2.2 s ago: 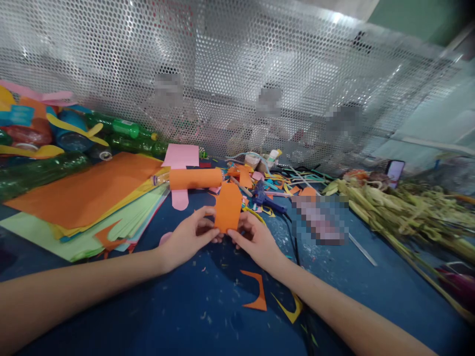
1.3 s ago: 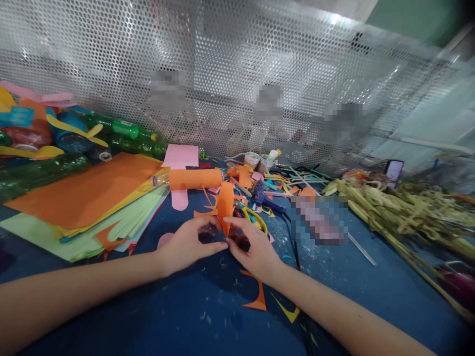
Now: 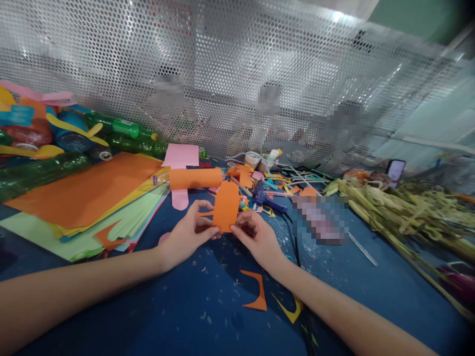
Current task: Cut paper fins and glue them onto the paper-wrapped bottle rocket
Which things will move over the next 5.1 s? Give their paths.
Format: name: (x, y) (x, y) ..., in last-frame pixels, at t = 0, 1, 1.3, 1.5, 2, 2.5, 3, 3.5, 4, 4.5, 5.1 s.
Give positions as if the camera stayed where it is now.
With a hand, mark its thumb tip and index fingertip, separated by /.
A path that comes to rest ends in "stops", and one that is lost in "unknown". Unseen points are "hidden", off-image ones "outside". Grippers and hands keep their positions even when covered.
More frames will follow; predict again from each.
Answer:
orange rounded paper fin strip: (226, 208) (224, 209) (221, 212) (223, 224) (230, 231) (232, 230) (230, 221) (231, 216) (232, 212) (210, 247) (212, 250)
left hand: (219, 228)/(213, 212) (220, 226)/(221, 224) (222, 229)/(225, 221) (222, 232)/(221, 229) (216, 234)/(222, 231) (217, 232)/(223, 227) (220, 227)/(222, 223) (223, 224)/(222, 225) (221, 225)/(222, 227) (213, 212)/(218, 211) (212, 213)/(218, 214)
right hand: (233, 226)/(238, 224) (231, 229)/(235, 217) (232, 230)/(232, 225) (233, 232)/(232, 230) (234, 230)/(232, 228) (232, 236)/(234, 225) (232, 232)/(230, 223) (232, 228)/(231, 225) (233, 229)/(231, 228) (230, 247)/(221, 231) (246, 223)/(255, 225)

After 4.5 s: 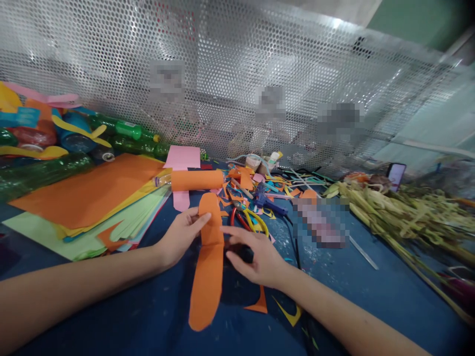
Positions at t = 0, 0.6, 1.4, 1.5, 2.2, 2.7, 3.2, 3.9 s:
orange rounded paper fin strip: (211, 248) (213, 251) (205, 254) (205, 254) (216, 249) (228, 238) (226, 234) (229, 237)
red and yellow handled scissors: (242, 213) (243, 214) (257, 207) (257, 208) (254, 213) (251, 218) stops
left hand: (215, 214)/(219, 213) (213, 215)/(219, 216) (214, 214)/(219, 216) (214, 214)/(219, 217) (220, 207)/(227, 209) (229, 196)/(234, 197) stops
right hand: (230, 249)/(222, 233) (247, 225)/(255, 227) (259, 202)/(246, 222) (260, 201)/(247, 224) unknown

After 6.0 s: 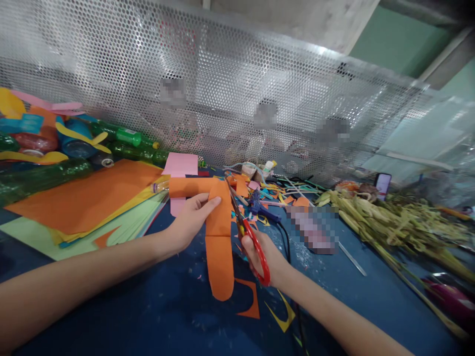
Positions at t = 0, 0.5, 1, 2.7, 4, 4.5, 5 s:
orange rounded paper fin strip: (218, 237) (200, 218) (202, 219) (186, 206) (189, 180) (183, 169) (190, 170)
red and yellow handled scissors: (243, 222) (249, 218) (250, 218) (241, 242) (242, 233) (241, 233) (242, 229)
left hand: (224, 199)/(227, 201) (220, 190)/(222, 193) (225, 201)/(222, 207) (220, 207)/(221, 225) (211, 186)/(216, 186) (210, 183)/(214, 182) (215, 187)/(215, 198)
right hand: (242, 235)/(245, 248) (246, 230)/(251, 240) (246, 231)/(252, 239) (243, 261)/(228, 263) (241, 245)/(235, 256) (240, 245)/(237, 256) (241, 239)/(236, 253)

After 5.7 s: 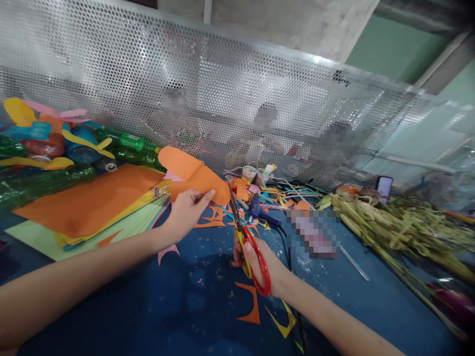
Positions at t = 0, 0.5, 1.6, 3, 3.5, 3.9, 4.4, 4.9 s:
orange rounded paper fin strip: (194, 175) (185, 170) (196, 168) (205, 176) (206, 182) (212, 196) (206, 183) (209, 183)
left hand: (218, 192)/(218, 205) (218, 194)/(219, 207) (211, 188)/(215, 197) (220, 194)/(220, 206) (219, 196)/(216, 207) (216, 193)/(216, 192) stops

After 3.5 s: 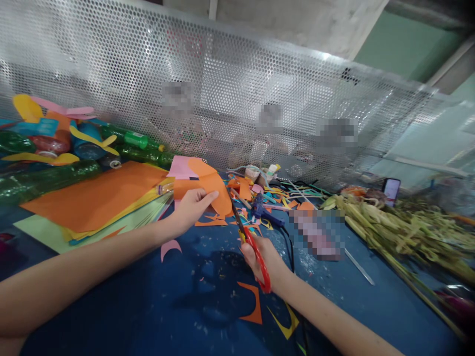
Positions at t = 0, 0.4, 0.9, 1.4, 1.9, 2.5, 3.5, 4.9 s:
orange rounded paper fin strip: (210, 181) (215, 195) (210, 182) (212, 181) (211, 177) (213, 183) (235, 233) (216, 236)
red and yellow handled scissors: (246, 234) (245, 234) (245, 233) (246, 233) (245, 233) (246, 233) (266, 219) (252, 231)
left hand: (223, 194)/(219, 205) (219, 191)/(219, 191) (220, 191)/(218, 191) (223, 196)/(222, 191) (223, 197)/(222, 192) (224, 199)/(222, 194) (236, 233)/(236, 234) (230, 204)/(230, 204)
right hand: (239, 243)/(248, 255) (237, 245)/(245, 256) (240, 241)/(245, 258) (239, 245)/(245, 260) (238, 246)/(243, 256) (239, 243)/(242, 252) (241, 230)/(253, 231) (251, 234)/(242, 250)

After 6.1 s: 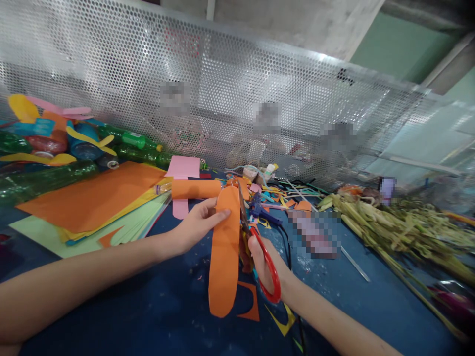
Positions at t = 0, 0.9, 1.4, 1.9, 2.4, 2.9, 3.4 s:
orange rounded paper fin strip: (226, 242) (226, 242) (226, 243) (218, 235) (208, 228) (202, 196) (181, 202)
red and yellow handled scissors: (250, 231) (250, 230) (250, 230) (249, 229) (247, 228) (253, 242) (244, 245)
left hand: (233, 211)/(238, 205) (232, 211)/(235, 206) (232, 211)/(235, 206) (228, 207)/(231, 205) (227, 209)/(222, 214) (224, 213)/(231, 218) (221, 206)/(220, 220)

